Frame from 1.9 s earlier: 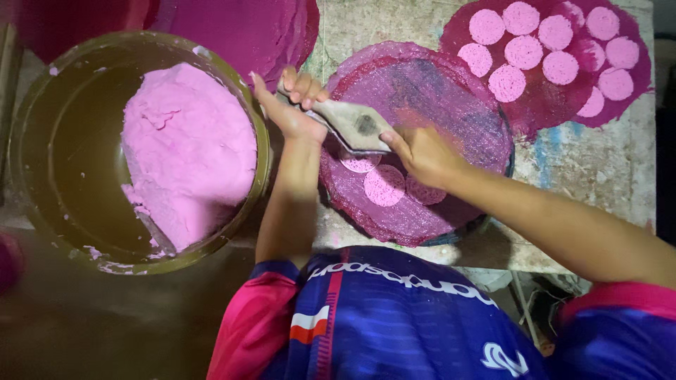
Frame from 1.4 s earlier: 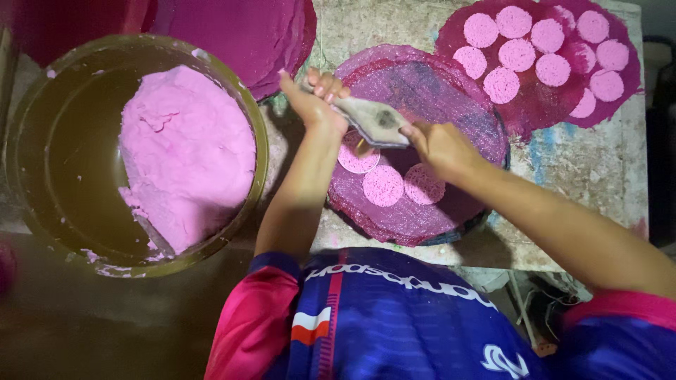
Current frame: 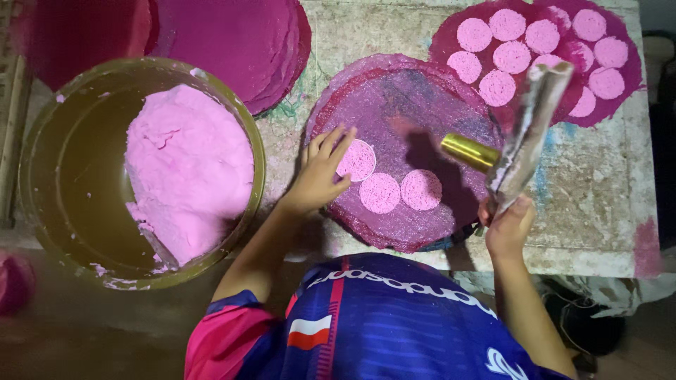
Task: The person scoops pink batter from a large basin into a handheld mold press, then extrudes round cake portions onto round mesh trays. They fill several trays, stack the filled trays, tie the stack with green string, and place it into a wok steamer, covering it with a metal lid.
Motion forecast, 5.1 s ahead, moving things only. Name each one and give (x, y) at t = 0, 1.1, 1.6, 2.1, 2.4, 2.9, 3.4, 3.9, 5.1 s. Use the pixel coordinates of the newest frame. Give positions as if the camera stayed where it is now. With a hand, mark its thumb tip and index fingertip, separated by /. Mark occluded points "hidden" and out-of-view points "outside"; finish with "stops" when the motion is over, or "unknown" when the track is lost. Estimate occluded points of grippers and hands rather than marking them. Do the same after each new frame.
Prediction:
wooden mold press with brass nozzle: (515, 164) (357, 341) (289, 320) (320, 207) (83, 187) (63, 192) (46, 204) (48, 196) (106, 182)
thin white ring: (355, 160) (380, 108) stops
flat batter spatula: (158, 248) (158, 248) (158, 248) (158, 248) (158, 248) (145, 200) (162, 220) (184, 248) (42, 224)
left hand: (349, 179)/(352, 132) (365, 342)/(374, 326) (267, 286)/(278, 273) (321, 227)/(327, 236) (127, 209)/(126, 197) (95, 193)/(81, 182) (76, 196)/(49, 175) (78, 190)/(53, 176) (110, 181)/(106, 147)
right hand: (529, 198)/(489, 199) (409, 361)/(429, 294) outside (438, 172)/(442, 161) (286, 211)/(267, 183) (173, 205)/(181, 200) (162, 195)/(154, 180) (207, 249)/(205, 245) (103, 235)/(96, 221)

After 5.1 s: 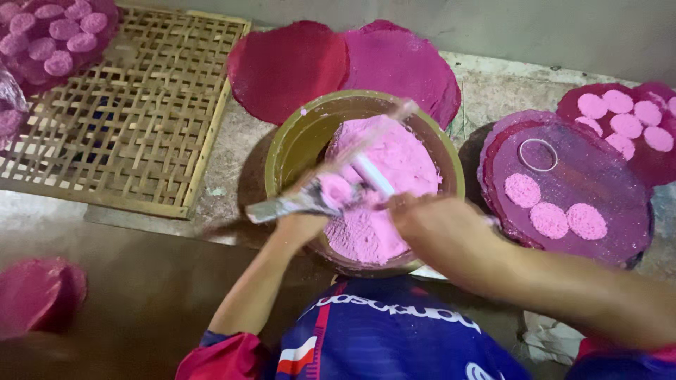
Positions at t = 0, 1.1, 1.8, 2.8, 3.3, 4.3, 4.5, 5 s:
wooden mold press with brass nozzle: (330, 188) (350, 179) (328, 182) (303, 141) (382, 192) (598, 240) (630, 241) outside
flat batter spatula: (375, 203) (381, 195) (348, 193) (333, 174) (343, 198) (362, 242) stops
round purple mesh tray: (565, 188) (565, 188) (565, 188) (565, 188) (565, 188) (565, 188) (532, 196) (554, 206)
left hand: (335, 188)/(338, 159) (340, 181)/(334, 142) (333, 204)/(334, 168) (318, 160)/(288, 120) (369, 232)/(380, 211) (554, 241)/(572, 216) (497, 155)/(479, 125) (487, 225)/(459, 199)
right hand: (411, 219)/(402, 208) (391, 203)/(383, 197) (378, 198)/(371, 190) (362, 202)/(356, 182) (467, 208)/(454, 147) (662, 306)/(590, 253) (654, 310)/(605, 261) outside/(635, 264)

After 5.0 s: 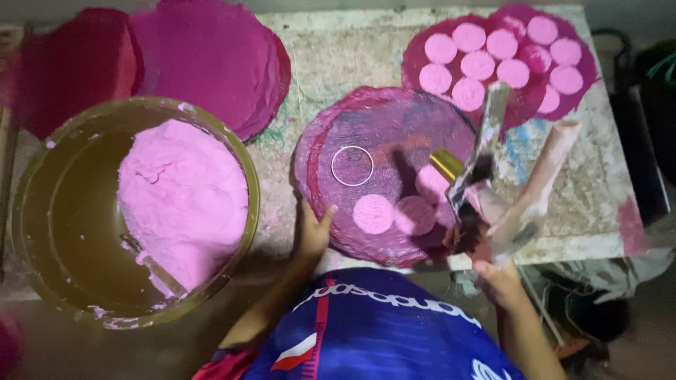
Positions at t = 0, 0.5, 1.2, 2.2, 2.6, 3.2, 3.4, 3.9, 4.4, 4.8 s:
wooden mold press with brass nozzle: (488, 206) (474, 212) (401, 194) (367, 153) (358, 165) (361, 151) (375, 158) (476, 163) (440, 151) (361, 120)
thin white ring: (352, 166) (350, 186) (347, 189) (347, 189) (347, 189) (347, 189) (347, 189) (351, 184) (345, 145) (346, 147)
left hand: (334, 205)/(304, 181) (346, 226)/(347, 202) (305, 154)/(319, 129) (288, 110)/(298, 113) (279, 124)/(289, 123) (263, 98)/(293, 101) (284, 103)/(314, 105) (352, 211)/(339, 146) (350, 124)/(343, 98) (263, 83)/(289, 88)
right hand: (479, 268)/(460, 224) (470, 277)/(449, 230) (449, 191)/(430, 227) (398, 167)/(416, 191) (387, 175)/(405, 211) (391, 167)/(401, 188) (411, 185)/(399, 194) (522, 199)/(461, 174) (473, 168)/(433, 183) (393, 121)/(411, 158)

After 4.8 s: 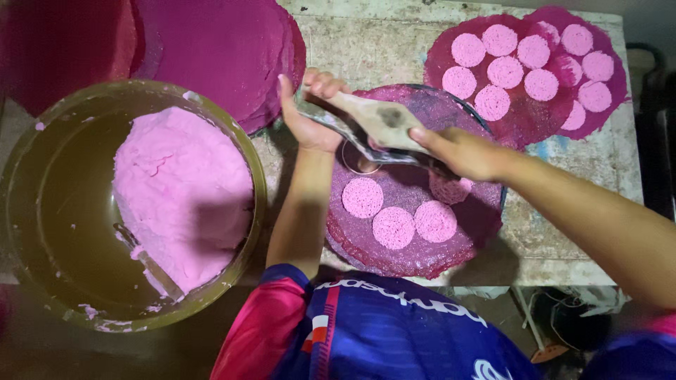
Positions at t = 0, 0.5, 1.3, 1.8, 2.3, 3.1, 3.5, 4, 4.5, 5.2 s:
wooden mold press with brass nozzle: (382, 127) (382, 125) (373, 114) (362, 121) (491, 165) (560, 222) (559, 224) (458, 227) outside (95, 271)
thin white ring: (362, 155) (362, 155) (362, 155) (362, 155) (363, 152) (361, 153) (410, 173) (406, 173) stops
left hand: (279, 77)/(307, 86) (294, 87)/(311, 97) (285, 69)/(306, 81) (272, 70)/(299, 68) (373, 168)/(350, 114) (367, 166)/(337, 112) (405, 195)/(396, 145) (425, 258)/(434, 218) outside/(309, 372) (99, 321)/(131, 306)
right hand: (417, 132)/(429, 170) (405, 134)/(425, 150) (400, 123)/(412, 137) (392, 135)/(399, 142) (515, 205)/(479, 199) (573, 262)/(532, 242) (571, 265)/(533, 241) (470, 280)/(474, 249) outside/(377, 342) (151, 183)/(102, 191)

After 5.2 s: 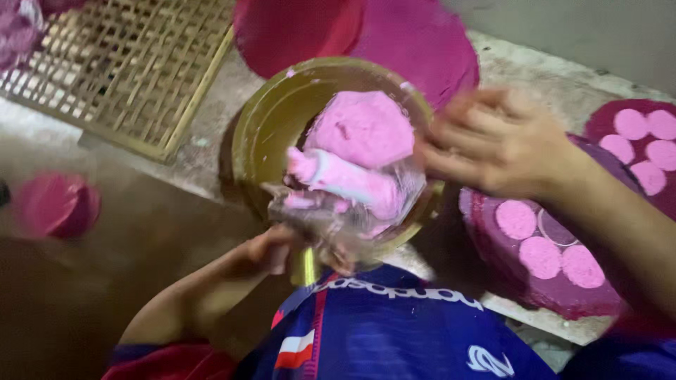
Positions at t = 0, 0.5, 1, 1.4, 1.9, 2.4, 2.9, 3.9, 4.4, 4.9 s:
wooden mold press with brass nozzle: (333, 206) (255, 150) (254, 152) (255, 147) (319, 172) (310, 169) (284, 161) (289, 149) (260, 110) (223, 93)
flat batter spatula: hidden hidden hidden (353, 213) (356, 165) (333, 175) (317, 155) (318, 157) (303, 167) (307, 182)
left hand: (327, 245)/(343, 244) (277, 165)/(275, 159) (276, 164)/(275, 159) (274, 154)/(262, 136) (336, 185)/(320, 142) (320, 179)/(322, 144) (296, 155)/(286, 122) (300, 151)/(283, 121) (281, 125)/(257, 104) (250, 121)/(243, 108)
right hand: (445, 151)/(427, 145) (327, 206)/(335, 205) (331, 184)/(341, 184) (388, 224)/(376, 208) (400, 173)/(379, 158) (381, 198)/(373, 182) (419, 183)/(391, 157) (361, 176)/(345, 152) (355, 194)/(340, 171) (361, 212)/(339, 188)

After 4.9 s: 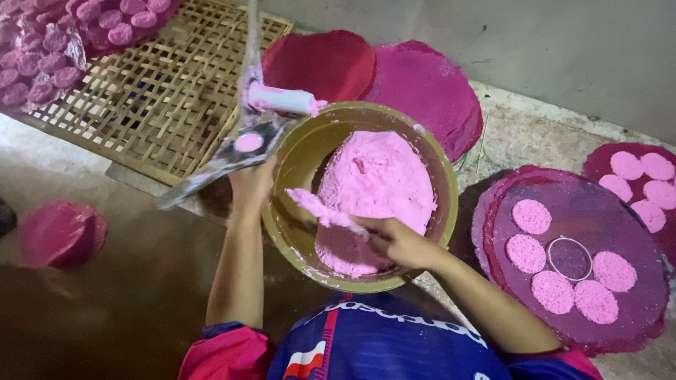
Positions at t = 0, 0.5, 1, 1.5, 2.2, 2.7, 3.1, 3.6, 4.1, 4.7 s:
wooden mold press with brass nozzle: (251, 132) (460, 258) (578, 329) outside (612, 268) (620, 267) (598, 257) (611, 257) (644, 284) outside
flat batter spatula: (327, 214) (333, 231) (338, 249) (344, 266) stops
left hand: (275, 157)/(268, 146) (451, 284)/(460, 252) (555, 355)/(565, 335) (613, 257)/outside (533, 192)/(550, 189) (540, 194)/(557, 194) (535, 182)/(547, 181) (549, 182)/(563, 181) (577, 209)/(572, 190) (562, 288)/(564, 237)
right hand: (378, 245)/(356, 222) (604, 241)/(552, 165) outside outside/(630, 369) (664, 293)/(636, 335) (672, 295)/(665, 340) (635, 283)/(617, 310) (659, 286)/(643, 325) outside/(648, 315) outside

